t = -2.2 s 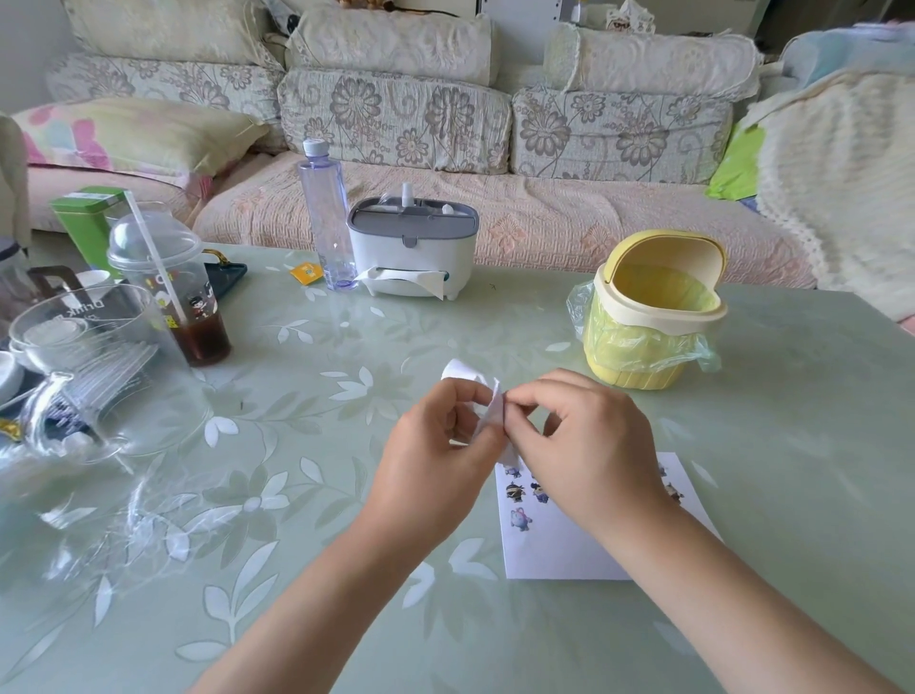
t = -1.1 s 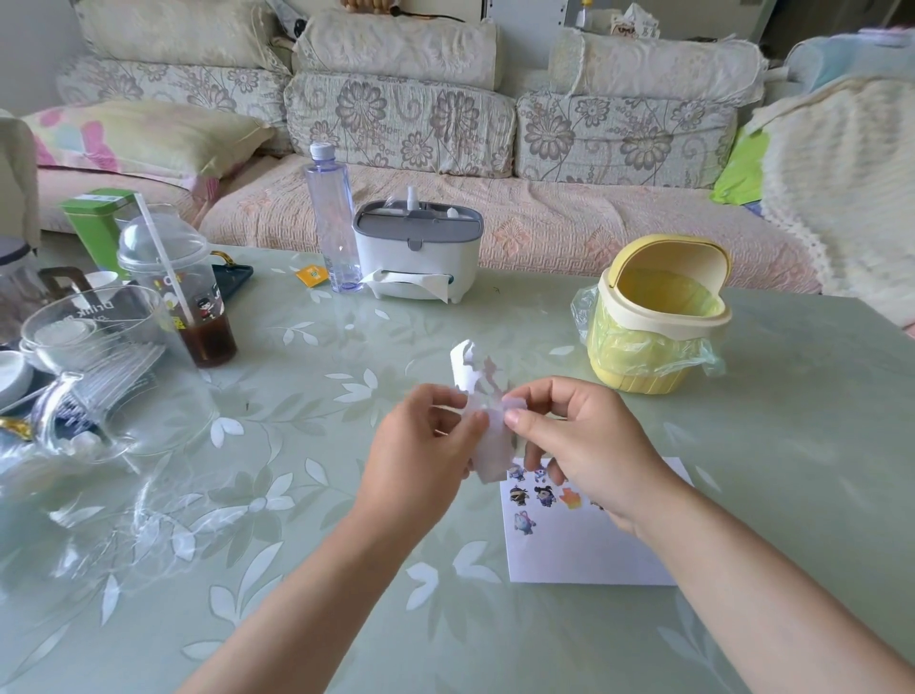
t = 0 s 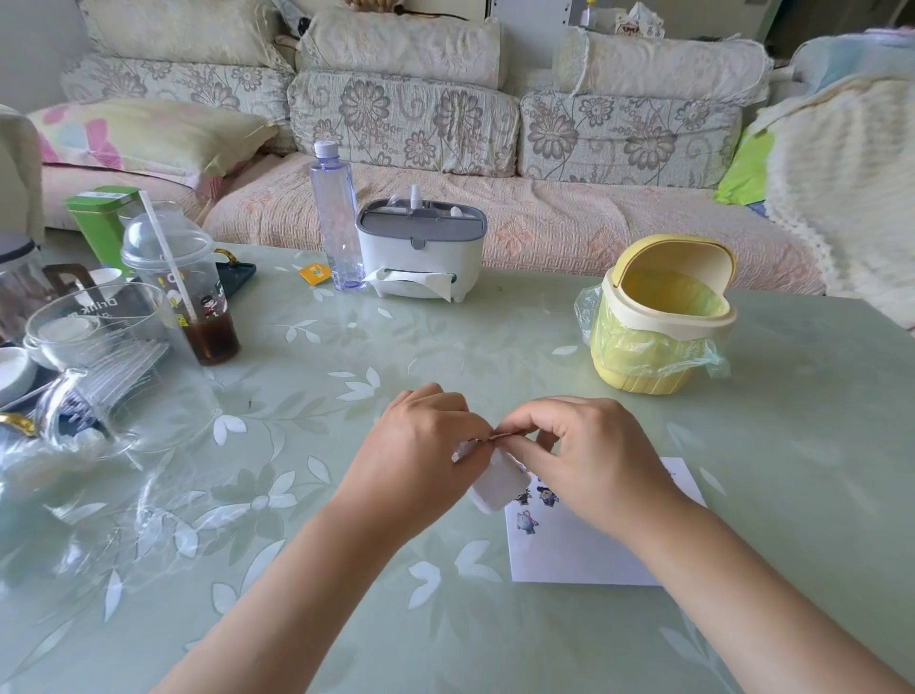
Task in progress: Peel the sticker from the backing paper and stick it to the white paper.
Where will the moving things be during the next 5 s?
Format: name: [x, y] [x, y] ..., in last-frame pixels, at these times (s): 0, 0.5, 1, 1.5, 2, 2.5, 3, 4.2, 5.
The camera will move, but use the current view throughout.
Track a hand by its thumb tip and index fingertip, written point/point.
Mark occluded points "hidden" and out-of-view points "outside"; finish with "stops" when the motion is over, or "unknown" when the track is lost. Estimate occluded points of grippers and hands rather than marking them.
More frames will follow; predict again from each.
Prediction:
sticker sheet with cut-out holes: [495, 472] [484, 452] hidden hidden hidden hidden hidden hidden hidden
brown cartoon sticker: [497, 435] [506, 420] [509, 413] [515, 422] stops
left hand: [484, 442]/[487, 451] [465, 417]/[450, 391] [501, 422]/[508, 425] [511, 425]/[516, 438] [501, 431]/[509, 442] [503, 428]/[511, 443] [511, 421]/[513, 440] [504, 426]/[508, 449] [506, 420]/[508, 438]
right hand: [501, 438]/[498, 438] [523, 418]/[504, 407] [528, 403]/[519, 400] [522, 425]/[526, 430] [519, 426]/[526, 436] [514, 433]/[516, 433] [527, 413]/[521, 435] [524, 423]/[520, 445] [524, 413]/[516, 435]

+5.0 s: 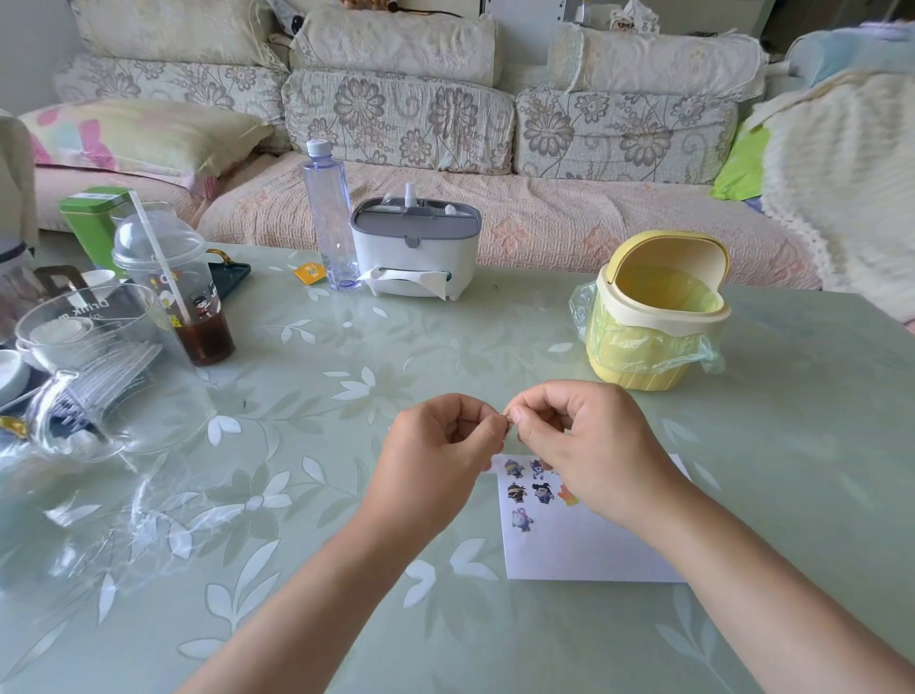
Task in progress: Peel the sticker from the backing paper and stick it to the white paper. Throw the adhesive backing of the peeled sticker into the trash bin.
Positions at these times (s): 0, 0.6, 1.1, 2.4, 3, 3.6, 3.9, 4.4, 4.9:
brown cartoon sticker: [508, 419] [507, 411] [520, 420] [606, 402] [588, 390] [553, 449] [543, 435] [538, 465] [563, 496]
left hand: [499, 418]/[501, 436] [498, 414]/[511, 425] [512, 424]/[521, 444] [599, 402]/[597, 422] [594, 390]/[582, 408] [539, 439]/[543, 464] [531, 432]/[532, 425] [531, 457]/[537, 470] [525, 466]/[531, 433]
right hand: [518, 411]/[509, 433] [518, 408]/[509, 419] [532, 420]/[525, 434] [642, 393]/[632, 404] [669, 285]/[657, 280] [568, 449]/[574, 453] [542, 449]/[551, 458] [538, 458]/[558, 445] [565, 486]/[577, 503]

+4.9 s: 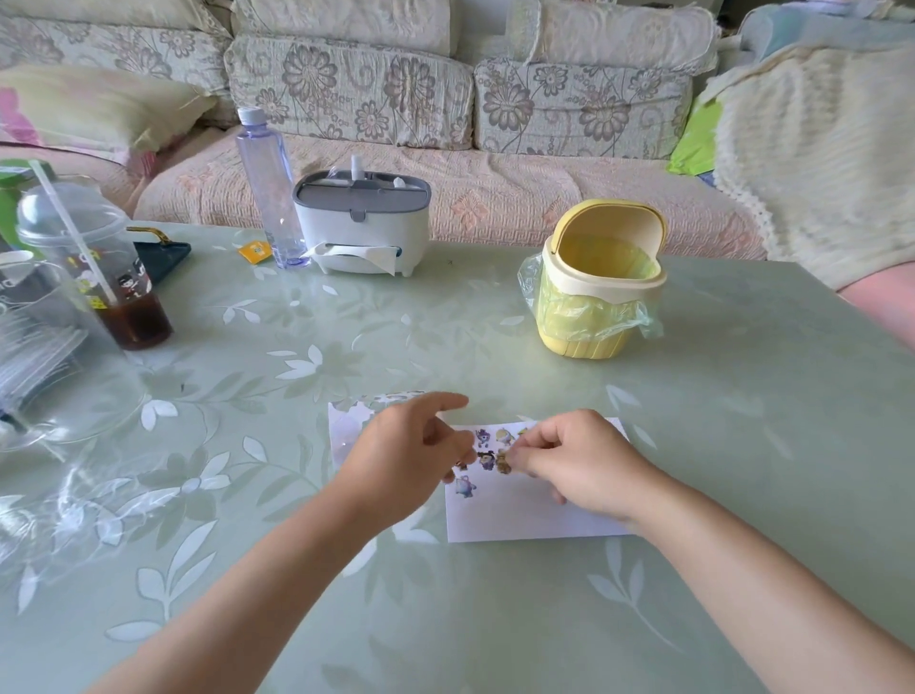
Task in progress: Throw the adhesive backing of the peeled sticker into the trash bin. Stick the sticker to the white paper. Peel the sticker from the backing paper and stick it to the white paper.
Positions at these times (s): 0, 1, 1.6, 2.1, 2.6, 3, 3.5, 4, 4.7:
sticker sheet with cut-out holes: [356, 426] [356, 426] [356, 426] [356, 426] [356, 426] [356, 426] [356, 426] [376, 411] [391, 403]
brown cartoon sticker: [503, 461] [489, 489] stops
left hand: [464, 433]/[471, 402] [480, 501]/[485, 459] [476, 511]/[493, 484] [481, 529]/[486, 506] [494, 543]/[496, 497] [490, 529]/[489, 508] [448, 471]/[465, 437] [369, 432]/[373, 385] [390, 387]/[396, 397]
right hand: [504, 452]/[516, 467] [488, 478]/[506, 459] [509, 526]/[505, 507] [499, 518]/[489, 478] [525, 526]/[506, 504] [523, 523]/[506, 509] [484, 454]/[472, 434] [412, 401]/[405, 386] [442, 361]/[428, 347]

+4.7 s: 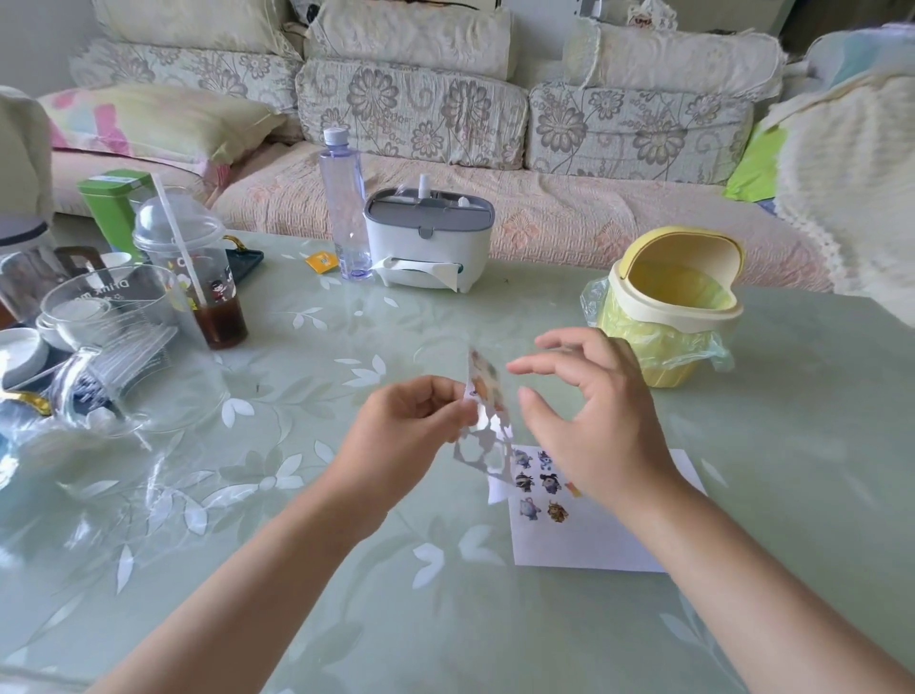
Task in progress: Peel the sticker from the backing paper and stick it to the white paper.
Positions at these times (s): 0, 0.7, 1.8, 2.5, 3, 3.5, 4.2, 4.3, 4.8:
sticker sheet with cut-out holes: [486, 422] [491, 435] [484, 404] [481, 386] [454, 354] [458, 361] stops
left hand: [469, 404]/[474, 414] [495, 400]/[495, 410] [473, 378]/[490, 397] stops
right hand: [524, 383]/[510, 367] [500, 389]/[497, 401] [509, 364]/[514, 389] [507, 371]/[511, 393] [494, 381]/[487, 390] [503, 382]/[497, 401] [503, 377]/[497, 395] [505, 376]/[496, 394] [498, 383]/[496, 390]

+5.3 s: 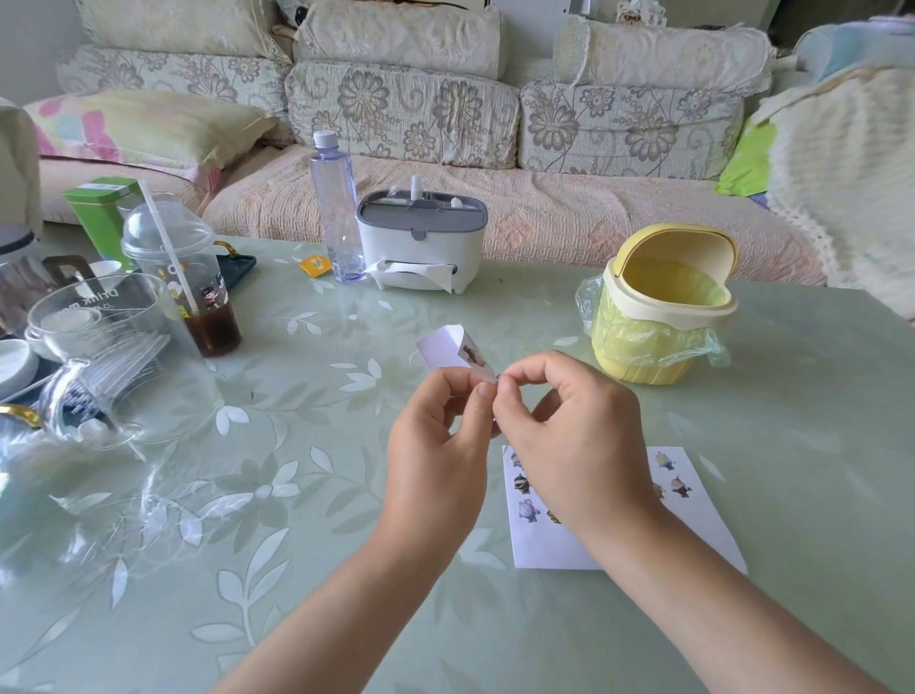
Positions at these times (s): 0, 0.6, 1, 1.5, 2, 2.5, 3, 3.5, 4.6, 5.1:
sticker sheet with cut-out holes: [457, 355] [495, 423] [492, 438] [500, 432] [474, 396] [472, 408] [486, 429] [417, 437] stops
orange cartoon sticker: hidden hidden hidden hidden hidden [484, 407] [521, 410] [555, 396] [597, 421] [591, 412]
left hand: [483, 386]/[498, 403] [478, 378]/[496, 399] [472, 383]/[487, 398] [479, 392]/[489, 409] [472, 393]/[481, 411] [453, 401]/[464, 416] [474, 393]/[492, 384] [552, 397]/[553, 386] [598, 419]/[599, 433] [587, 417]/[592, 429]
right hand: [502, 378]/[505, 391] [494, 391]/[488, 378] [499, 388]/[490, 392] [512, 377]/[505, 383] [495, 391]/[498, 405] [497, 399]/[487, 397] [531, 409]/[513, 399] [573, 396]/[557, 386] [609, 416]/[607, 422] [600, 418]/[604, 423]

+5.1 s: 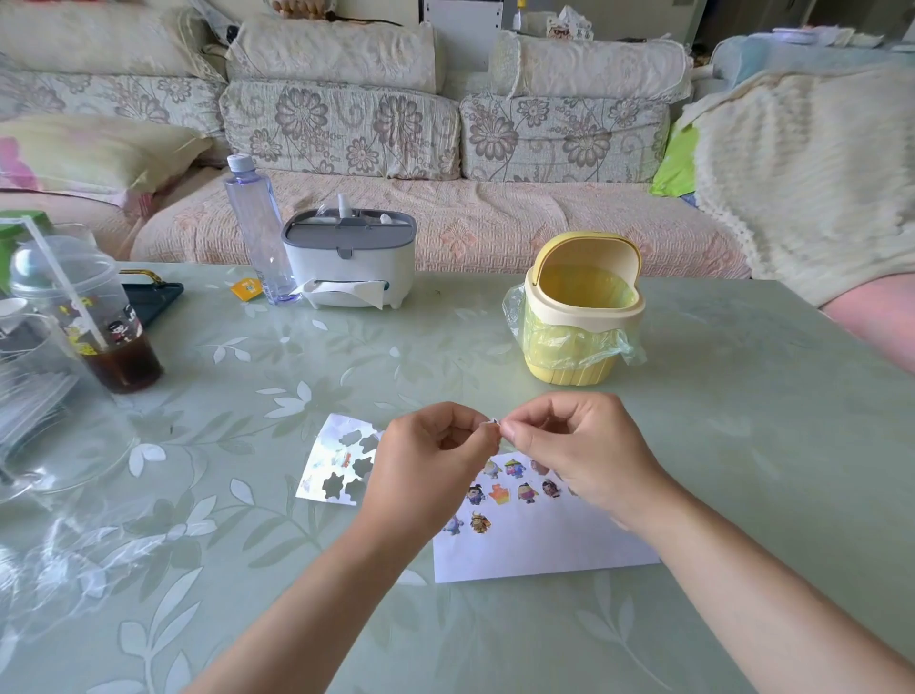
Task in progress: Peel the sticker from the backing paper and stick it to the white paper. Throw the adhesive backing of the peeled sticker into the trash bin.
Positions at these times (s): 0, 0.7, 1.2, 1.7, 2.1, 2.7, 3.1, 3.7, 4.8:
left hand: [491, 427]/[495, 438] [483, 431]/[484, 451] [481, 432]/[484, 451] [476, 428]/[479, 449] [478, 428]/[481, 447] [479, 418]/[481, 424] [476, 423]/[484, 436] [470, 442]/[479, 456] [504, 414]/[505, 426]
right hand: [505, 427]/[506, 432] [498, 429]/[494, 445] [496, 428]/[491, 456] [497, 420]/[488, 440] [495, 422]/[486, 443] [499, 414]/[490, 430] [494, 421]/[486, 436] [493, 435]/[489, 454] [516, 404]/[513, 423]

